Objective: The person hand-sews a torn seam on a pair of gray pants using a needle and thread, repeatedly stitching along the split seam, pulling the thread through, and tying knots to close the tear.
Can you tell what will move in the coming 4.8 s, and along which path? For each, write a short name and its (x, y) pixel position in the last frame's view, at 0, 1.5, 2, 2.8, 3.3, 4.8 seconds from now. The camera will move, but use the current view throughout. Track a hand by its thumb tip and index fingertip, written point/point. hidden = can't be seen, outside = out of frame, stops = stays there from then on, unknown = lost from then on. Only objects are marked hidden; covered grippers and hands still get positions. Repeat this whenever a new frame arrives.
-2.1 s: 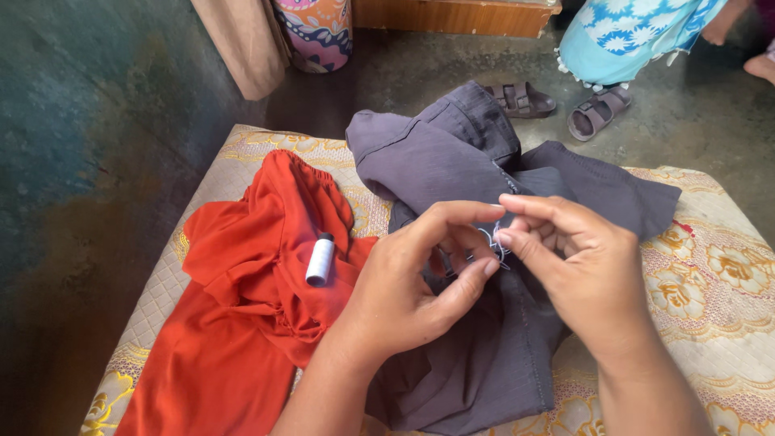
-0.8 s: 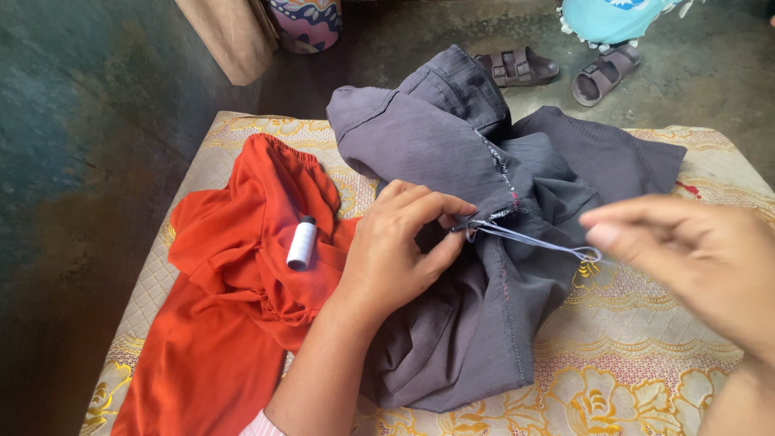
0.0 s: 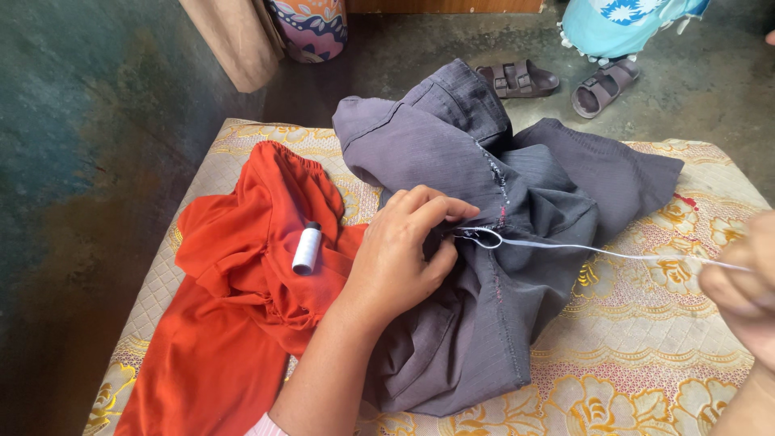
gray pants: (482, 233) (482, 232) (485, 229) (484, 228) (479, 231) (484, 253)
sewing needle with white thread: (700, 262) (577, 254) (496, 255) (520, 246) (519, 237) (498, 246)
left hand: (446, 243)/(468, 212) (493, 248)/(485, 235) (480, 247)/(482, 231) (465, 251)/(481, 229) (463, 248)/(474, 230) (492, 243)/(486, 237)
right hand: (772, 239)/(774, 276) (621, 244)/(591, 247) (510, 270)/(507, 272) (551, 242)/(549, 262) (543, 238)/(536, 254) (500, 245)/(510, 214)

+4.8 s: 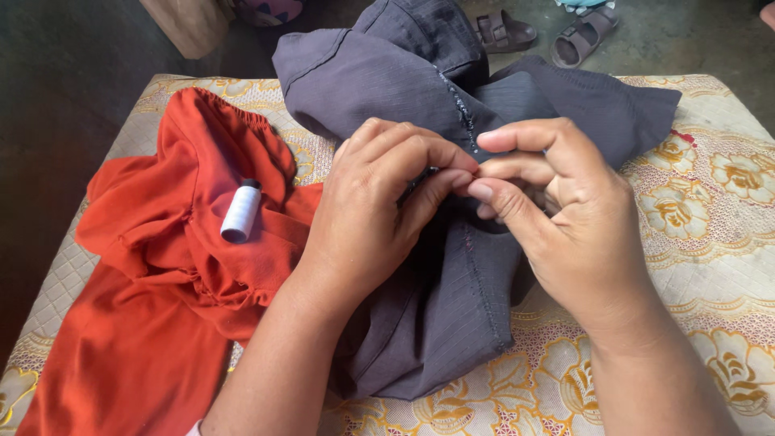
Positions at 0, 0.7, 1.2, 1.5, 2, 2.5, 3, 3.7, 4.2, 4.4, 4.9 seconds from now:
gray pants: (454, 188) (434, 181) (430, 176) (430, 170) (432, 166) (432, 164) (430, 162) (429, 162) (430, 160) (434, 162) (434, 168)
sewing needle with white thread: (472, 179) (459, 168) (440, 185) (438, 183) (439, 182) (438, 180) (440, 178) (440, 181) (452, 184) (457, 173) (471, 162)
left hand: (465, 173)/(456, 166) (390, 158)/(382, 156) (408, 193)/(404, 188) (408, 193)/(406, 188) (409, 185)/(405, 183) (411, 184)/(404, 174) (408, 177)/(404, 169) (412, 181)/(408, 167) (427, 192)/(423, 179) (431, 201)/(426, 193) (436, 197)/(430, 184)
right hand: (475, 178)/(486, 134) (473, 177)/(473, 149) (462, 199)/(457, 180) (461, 200)/(456, 183) (462, 202)/(458, 185) (459, 200)/(458, 184) (459, 197)/(460, 184) (462, 201)/(461, 189) (463, 196)/(459, 185) (472, 180)/(467, 161) (480, 173)/(481, 169)

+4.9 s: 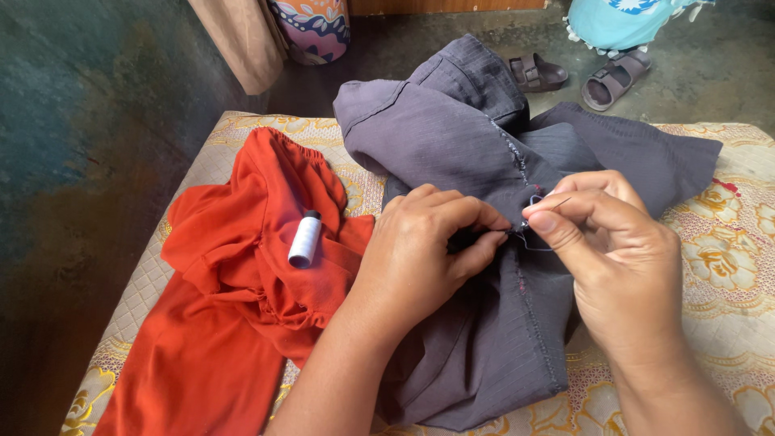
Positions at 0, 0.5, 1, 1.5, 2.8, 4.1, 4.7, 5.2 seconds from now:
gray pants: (496, 218) (495, 231) (496, 236) (494, 240) (497, 240) (496, 236) (494, 231) (492, 226)
sewing needle with white thread: (530, 213) (633, 218) (544, 228) (590, 238) (576, 225) (598, 233) (520, 231) (497, 225)
left hand: (497, 245)/(492, 232) (495, 250)/(482, 220) (516, 244)/(517, 232) (508, 257)/(515, 227) (506, 234)/(505, 221) (466, 238)/(452, 222) (481, 238)/(463, 222) (474, 234)/(463, 223)
right hand: (539, 224)/(541, 220) (682, 188)/(657, 204) (569, 226)/(551, 210) (629, 251)/(602, 248) (620, 220)/(589, 221) (614, 201)/(632, 180) (552, 242)/(538, 224) (521, 243)/(512, 225)

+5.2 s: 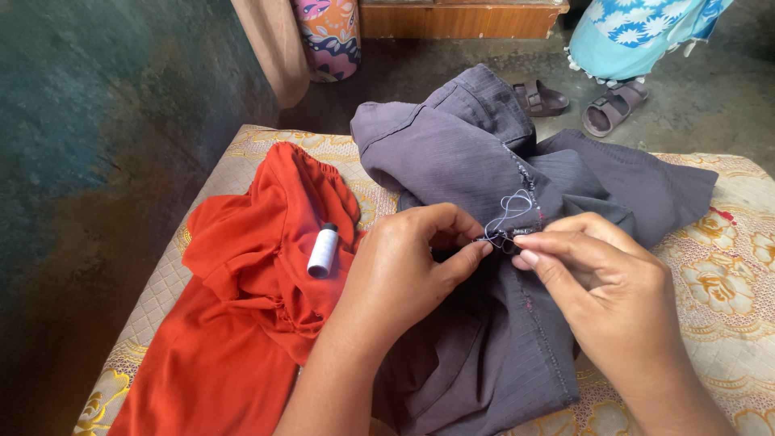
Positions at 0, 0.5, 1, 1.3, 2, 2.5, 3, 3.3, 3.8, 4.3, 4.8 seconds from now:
sewing needle with white thread: (509, 239) (516, 233) (510, 235) (500, 246) (511, 240) (501, 249) (501, 248) (507, 248) (516, 240) (564, 234) (540, 233)
left hand: (486, 246)/(475, 236) (490, 239)/(479, 227) (467, 249)/(459, 226) (481, 259)/(471, 244) (485, 255)/(472, 239) (483, 253)/(470, 241) (486, 257)/(475, 247) (491, 263)/(486, 252) (501, 253)/(500, 239) (492, 265)/(490, 253) (516, 253)/(492, 246)
right hand: (531, 256)/(523, 239) (542, 251)/(538, 238) (529, 254)/(530, 241) (511, 261)/(516, 252) (525, 262)/(530, 251) (519, 270)/(521, 255) (516, 268)/(515, 253) (515, 260)/(518, 249) (521, 248)/(524, 224) (587, 220)/(591, 222) (552, 245)/(546, 217)

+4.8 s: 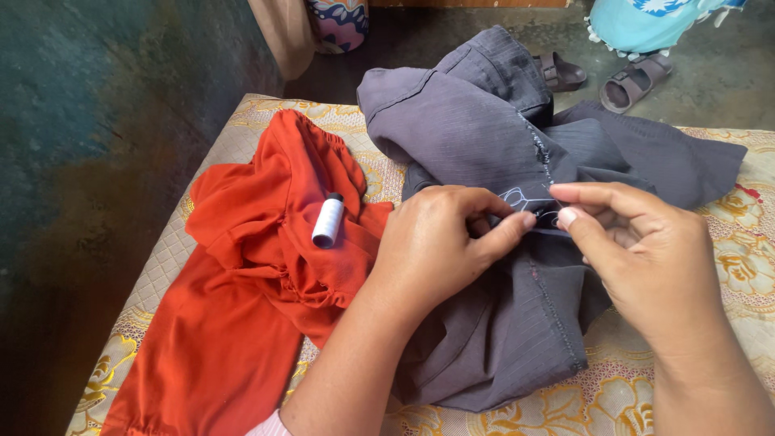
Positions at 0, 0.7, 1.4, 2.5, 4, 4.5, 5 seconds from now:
sewing needle with white thread: (553, 206) (542, 211) (546, 204) (585, 249) (558, 219) (596, 207) (585, 223)
left hand: (528, 225)/(503, 219) (508, 207)/(493, 209) (523, 224)/(510, 215) (488, 228)/(487, 208) (554, 221)/(554, 202) (524, 239)/(519, 216) (503, 238)/(507, 224)
right hand: (565, 219)/(560, 190) (555, 231)/(560, 205) (554, 218)/(558, 179) (638, 240)/(603, 236) (551, 250)/(544, 216) (631, 203)/(600, 214) (607, 206)/(587, 225)

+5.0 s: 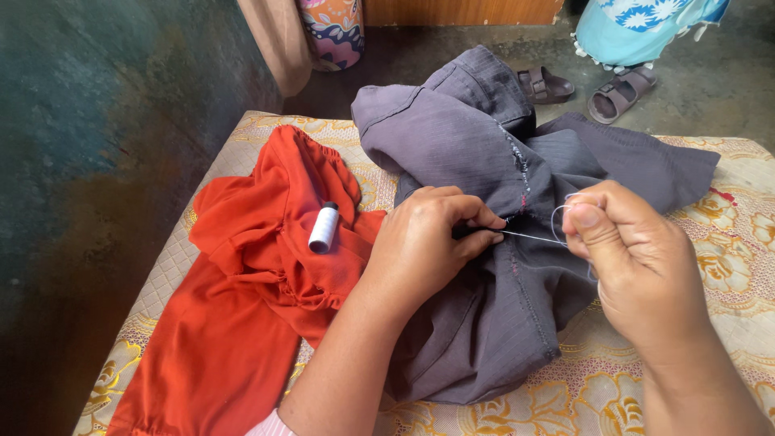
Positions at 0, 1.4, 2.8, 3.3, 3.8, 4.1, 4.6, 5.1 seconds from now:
gray pants: (499, 223) (508, 220) (497, 212) (497, 198) stops
sewing needle with white thread: (562, 223) (630, 199) (549, 197) (498, 220) (492, 220) (492, 220) (491, 220) (499, 225)
left hand: (489, 239)/(492, 226) (492, 232)/(478, 209) (474, 232)/(467, 220) (471, 224)/(456, 210) (471, 221)/(466, 213) (475, 219)/(470, 212) (478, 223)/(471, 216) (480, 222)/(477, 221)
right hand: (580, 207)/(565, 225) (661, 189)/(645, 199) (564, 203)/(566, 184) (516, 245)/(513, 224) (509, 243)/(503, 217) (510, 242)/(504, 216) (508, 242)/(502, 215) (511, 242)/(513, 227)

